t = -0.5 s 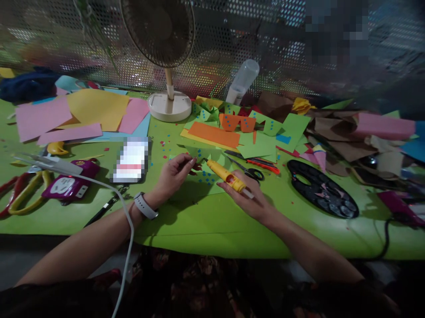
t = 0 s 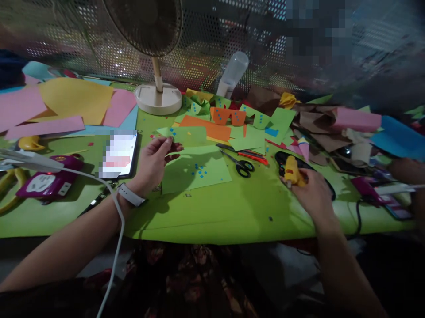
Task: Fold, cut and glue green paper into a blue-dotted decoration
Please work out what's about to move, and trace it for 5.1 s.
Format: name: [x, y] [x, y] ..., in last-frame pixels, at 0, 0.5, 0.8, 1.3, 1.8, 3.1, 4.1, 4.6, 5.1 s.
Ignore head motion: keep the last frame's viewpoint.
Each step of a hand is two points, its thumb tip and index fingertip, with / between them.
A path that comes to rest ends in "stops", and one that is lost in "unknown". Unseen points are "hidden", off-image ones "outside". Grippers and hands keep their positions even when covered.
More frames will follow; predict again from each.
folded green paper with blue dots: [185, 136] [186, 139] [183, 138] [185, 140] [184, 141] [196, 153] stops
left hand: [173, 138]/[172, 142] [175, 139]/[173, 144] [171, 138]/[170, 142] [174, 141]/[174, 144] [174, 141]/[173, 144] [194, 157]/[194, 160] stops
right hand: [286, 178]/[294, 170] [235, 166]/[232, 170] [201, 168]/[199, 168] [200, 166]/[197, 167] [199, 163]/[198, 165] [199, 157]/[198, 158] [203, 162]/[199, 164] [203, 162]/[200, 165] [205, 158]/[201, 156]

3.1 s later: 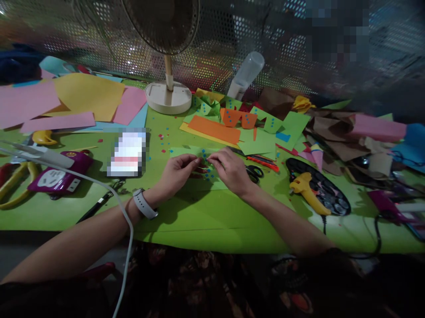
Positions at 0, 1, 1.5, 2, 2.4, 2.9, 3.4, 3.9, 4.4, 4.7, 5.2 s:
folded green paper with blue dots: [207, 155] [206, 158] [206, 158] [207, 158] [209, 157] [207, 158] [207, 158] [206, 153] [198, 154] stops
small blue paper dot: hidden [206, 165] [207, 166] [207, 165] [208, 162] [202, 160] [199, 159] [196, 157] [183, 154] [179, 150] [177, 152]
left hand: [204, 160]/[203, 163] [205, 163]/[204, 166] [205, 163]/[204, 167] [206, 162]/[203, 166] [204, 160]/[203, 163] [208, 165]/[200, 171] [205, 162]/[204, 163] [197, 155]/[202, 158] [205, 165]/[204, 165] [203, 161]/[202, 162] [200, 159]/[200, 159]
right hand: [209, 160]/[208, 161] [213, 165]/[208, 167] [213, 165]/[209, 168] [215, 161]/[211, 159] [216, 154]/[217, 158] [213, 158]/[213, 161] [212, 159]/[212, 163] [216, 155]/[213, 154] [225, 161]/[220, 150] [308, 192]/[308, 179] [311, 197]/[318, 188]

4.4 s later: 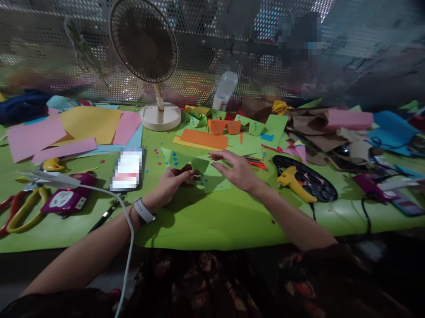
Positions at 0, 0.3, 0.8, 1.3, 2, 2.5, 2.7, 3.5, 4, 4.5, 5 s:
yellow hot glue gun: [291, 180] [291, 179] [293, 178] [278, 155] [224, 169] stops
right hand: [212, 164]/[207, 156] [295, 184]/[293, 173] [301, 189]/[306, 180] [264, 163]/[263, 159] [212, 181]/[211, 178] [213, 182]/[209, 181] [212, 182]/[210, 180] [210, 182]/[209, 178] stops

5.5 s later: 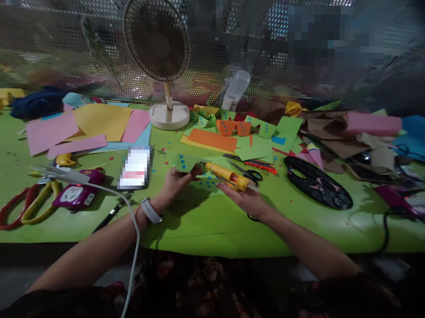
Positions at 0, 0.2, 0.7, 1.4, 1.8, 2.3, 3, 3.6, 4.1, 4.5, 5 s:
yellow hot glue gun: [228, 175] [228, 175] [303, 180] [309, 189] stops
small blue paper dot: [184, 166] [180, 162] [174, 160] [171, 159] [172, 159] [172, 159] [178, 162] [179, 163] [173, 159] stops
left hand: [200, 170]/[200, 169] [200, 167]/[198, 169] [196, 162]/[194, 163] [193, 160]/[190, 161] [194, 159]/[192, 162] [194, 160]/[191, 161] [201, 166]/[199, 167] [202, 166]/[200, 168] [195, 162]/[192, 163] stops
right hand: [218, 187]/[216, 184] [219, 187]/[221, 186] [301, 187]/[306, 183] [232, 176]/[229, 180] [212, 178]/[210, 178] [212, 177]/[212, 179] [215, 171]/[216, 172] [215, 175]/[214, 176] [214, 183]/[210, 171] [206, 194]/[208, 174] [219, 169]/[209, 167]

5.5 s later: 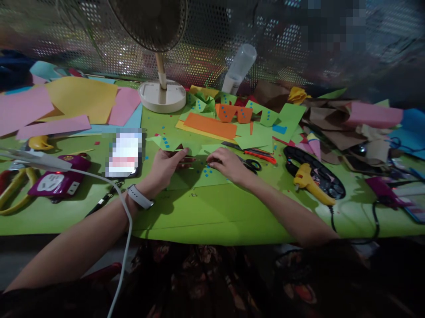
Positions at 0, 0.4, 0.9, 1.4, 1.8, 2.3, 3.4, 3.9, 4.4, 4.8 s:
folded green paper with blue dots: [184, 146] [184, 146] [187, 145] [195, 154] stops
small blue paper dot: [167, 146] [168, 146] [168, 145] [182, 155] [184, 157] [184, 157] [184, 158] stops
left hand: [192, 149]/[188, 151] [192, 150]/[188, 152] [192, 150]/[189, 151] [205, 163]/[204, 163] stops
right hand: [209, 164]/[207, 164] [210, 166]/[209, 166] [211, 165]/[211, 166] [210, 156]/[210, 158] [208, 155]/[207, 158] [208, 156]/[206, 158] [207, 159]/[207, 149] [209, 157]/[207, 151] [209, 160]/[207, 153] [208, 158]/[207, 156]

